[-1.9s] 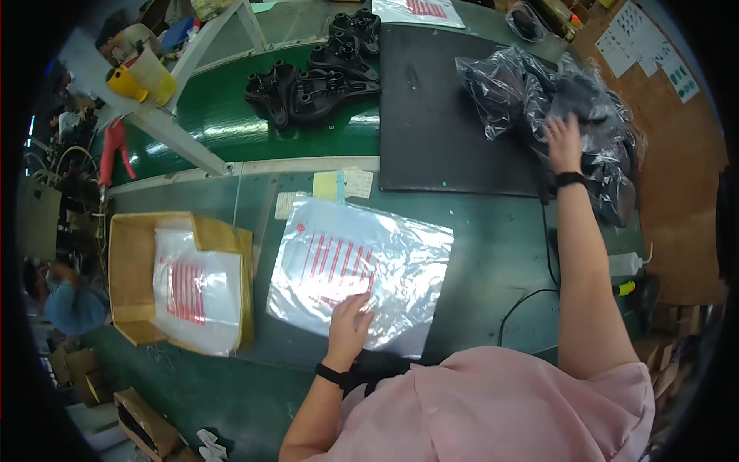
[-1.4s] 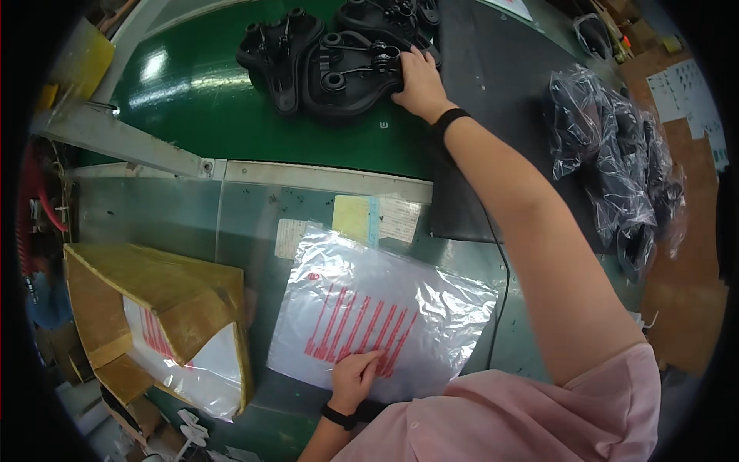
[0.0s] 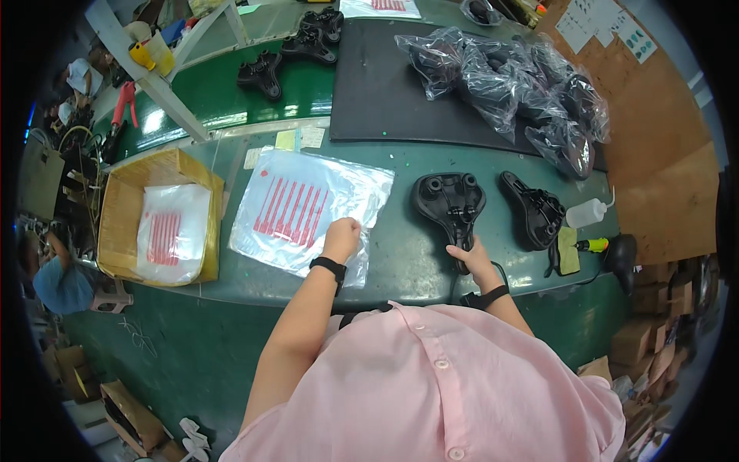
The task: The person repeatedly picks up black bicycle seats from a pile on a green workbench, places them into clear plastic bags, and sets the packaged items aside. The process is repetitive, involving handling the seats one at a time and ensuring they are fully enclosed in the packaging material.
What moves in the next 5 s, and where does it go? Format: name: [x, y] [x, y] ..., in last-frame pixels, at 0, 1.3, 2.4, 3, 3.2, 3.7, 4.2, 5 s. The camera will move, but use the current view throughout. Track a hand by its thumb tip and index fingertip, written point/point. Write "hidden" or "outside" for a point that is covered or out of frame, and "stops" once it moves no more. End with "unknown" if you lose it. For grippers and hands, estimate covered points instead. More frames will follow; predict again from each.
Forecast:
black bicycle seat: [450, 208] [323, 217] [281, 228] [325, 181] [369, 131] hidden hidden hidden
black bicycle seat: [261, 74] [261, 74] [261, 74] [261, 74] [261, 74] [294, 81] [344, 86] [418, 195]
clear plastic bag with red print: [309, 214] [301, 207] [301, 208] [336, 188] [387, 160] hidden hidden hidden
left hand: [360, 232]/[354, 231] [288, 206]/[294, 203] [237, 228]/[243, 222] [399, 275]/[410, 254] [425, 257]/[437, 222] [322, 244]/[313, 217] [345, 231]/[332, 203] [334, 217]/[330, 223]
right hand: [450, 247]/[461, 236] [371, 240]/[360, 214] [331, 245]/[317, 221] [342, 228]/[354, 211] [395, 175]/[408, 166] [318, 90]/[329, 74] [393, 119]/[365, 139] [422, 242]/[437, 221]

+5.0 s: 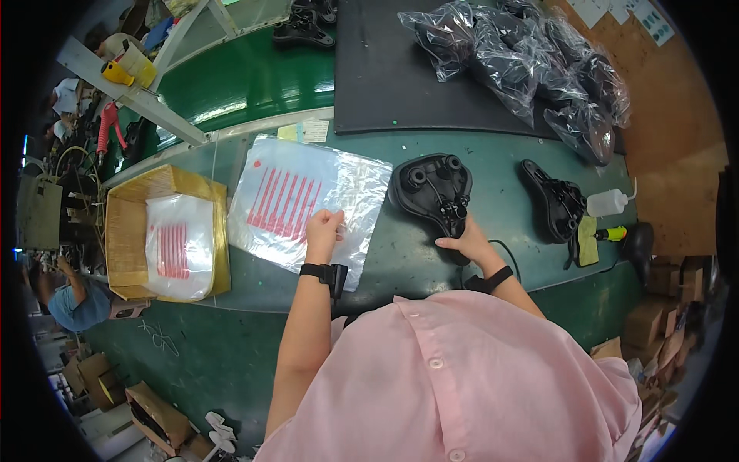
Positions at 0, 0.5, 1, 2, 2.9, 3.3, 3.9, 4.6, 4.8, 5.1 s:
black bicycle seat: [433, 194] [346, 165] [351, 151] [350, 156] hidden hidden hidden hidden hidden hidden
black bicycle seat: [301, 31] [301, 31] [301, 31] [301, 31] [295, 32] [334, 55] [433, 179] [369, 161] [369, 150] [334, 234]
clear plastic bag with red print: [306, 210] [296, 214] [317, 222] [374, 173] hidden hidden hidden hidden hidden hidden
clear plastic bag with red print: hidden hidden hidden [314, 221] [314, 221] [314, 221] [307, 207] [312, 220] [308, 223] [308, 211]
left hand: [344, 217]/[341, 223] [351, 223]/[349, 222] [265, 224]/[271, 226] [467, 276]/[482, 265] [313, 242]/[293, 222] [301, 222]/[283, 204] [346, 207]/[344, 206] [275, 226]/[272, 228] [297, 234]/[300, 229] [290, 221]/[298, 217]
right hand: [439, 239]/[453, 214] [367, 217]/[363, 207] [375, 200]/[381, 183] [385, 201]/[398, 189] [318, 49]/[325, 31] [344, 53]/[351, 54] [441, 222]/[449, 211] [380, 207]/[386, 189] [395, 217]/[401, 182] [391, 254]/[381, 227]

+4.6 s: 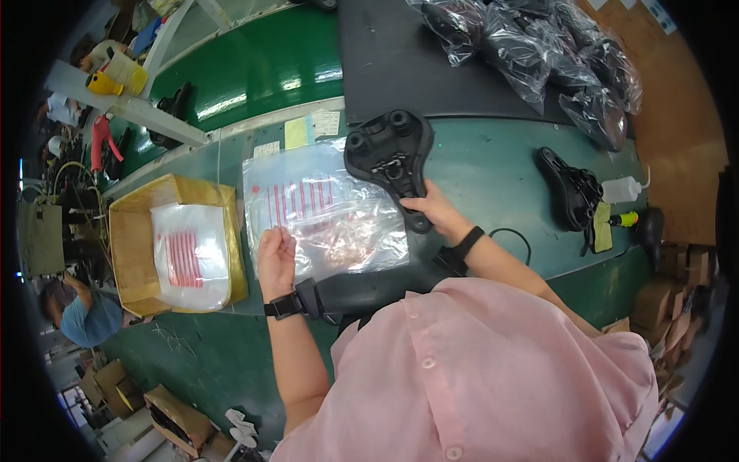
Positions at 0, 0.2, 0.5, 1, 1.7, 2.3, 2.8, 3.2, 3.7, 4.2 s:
black bicycle seat: [390, 156] [392, 148] [359, 237] [358, 146] hidden hidden hidden hidden hidden hidden
black bicycle seat: outside outside outside outside outside [240, 19] [359, 159] [480, 206] [465, 208] [350, 170]
clear plastic bag with red print: [329, 217] [325, 220] [325, 209] [379, 174] hidden hidden hidden hidden hidden hidden
left hand: [292, 228]/[289, 230] [316, 235]/[319, 229] [310, 223]/[317, 218] [474, 280]/[492, 251] [347, 261]/[331, 240] [350, 255]/[332, 231] [375, 157]/[351, 102] [398, 205]/[384, 194] [356, 200]/[351, 215] [352, 225]/[348, 226]
right hand: [402, 202]/[405, 182] [419, 213]/[423, 175] [415, 250]/[404, 224] [398, 203]/[402, 179] [335, 2]/outside [344, 18]/[333, 37] [464, 211]/[427, 233] [495, 243]/[513, 214] [472, 235]/[465, 216] [366, 213]/[365, 189]

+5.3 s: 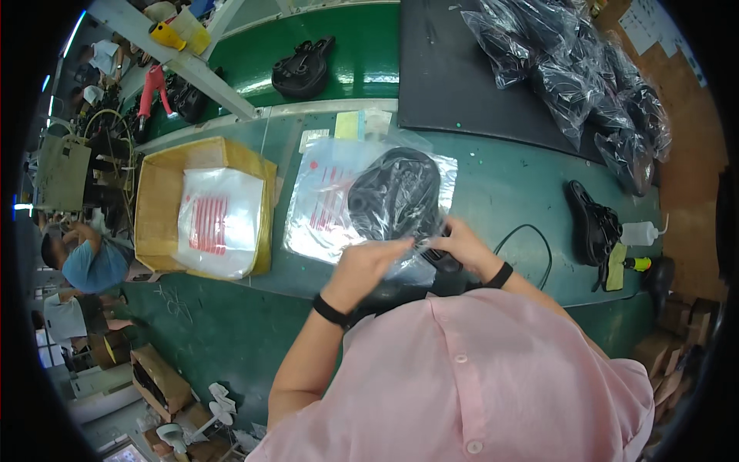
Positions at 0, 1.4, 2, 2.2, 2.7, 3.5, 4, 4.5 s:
black bicycle seat: [301, 72] [383, 130] [466, 217] [521, 221] [529, 215] [422, 171] [386, 218] [416, 172]
clear plastic bag with red print: hidden [369, 207] [369, 207] [369, 207] [361, 205] [377, 217] [386, 214] [438, 179]
left hand: [416, 267]/[426, 258] [345, 175]/[354, 169] [421, 184]/[414, 167] [437, 207]/[421, 190] [412, 212]/[405, 217] [327, 211]/[325, 218] [329, 203]/[340, 200] [439, 302]/[454, 295]
right hand: [423, 242]/[425, 221] [434, 135]/[432, 103] [513, 274]/[499, 247] [519, 268]/[512, 257] [518, 250]/[510, 250] [427, 215]/[428, 199] [442, 237]/[431, 214] [421, 226]/[434, 206]

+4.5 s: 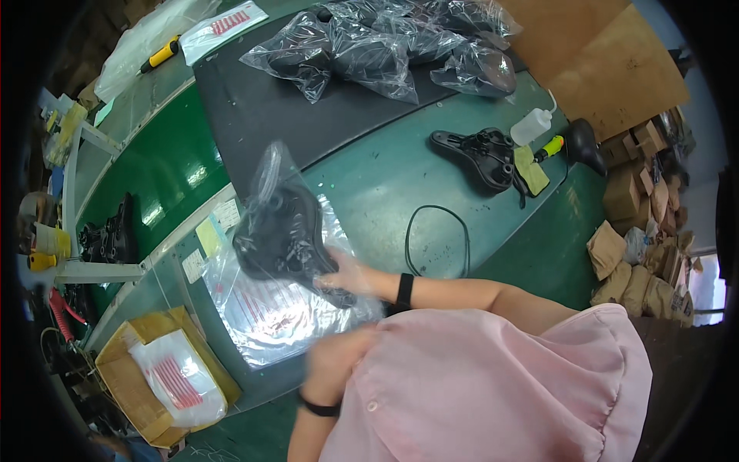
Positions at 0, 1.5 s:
black bicycle seat: [119, 233] [220, 221]
left hand: [364, 344]/[373, 330] [274, 240]/[264, 236]
right hand: [315, 283]/[319, 253] [309, 222]/[295, 212]

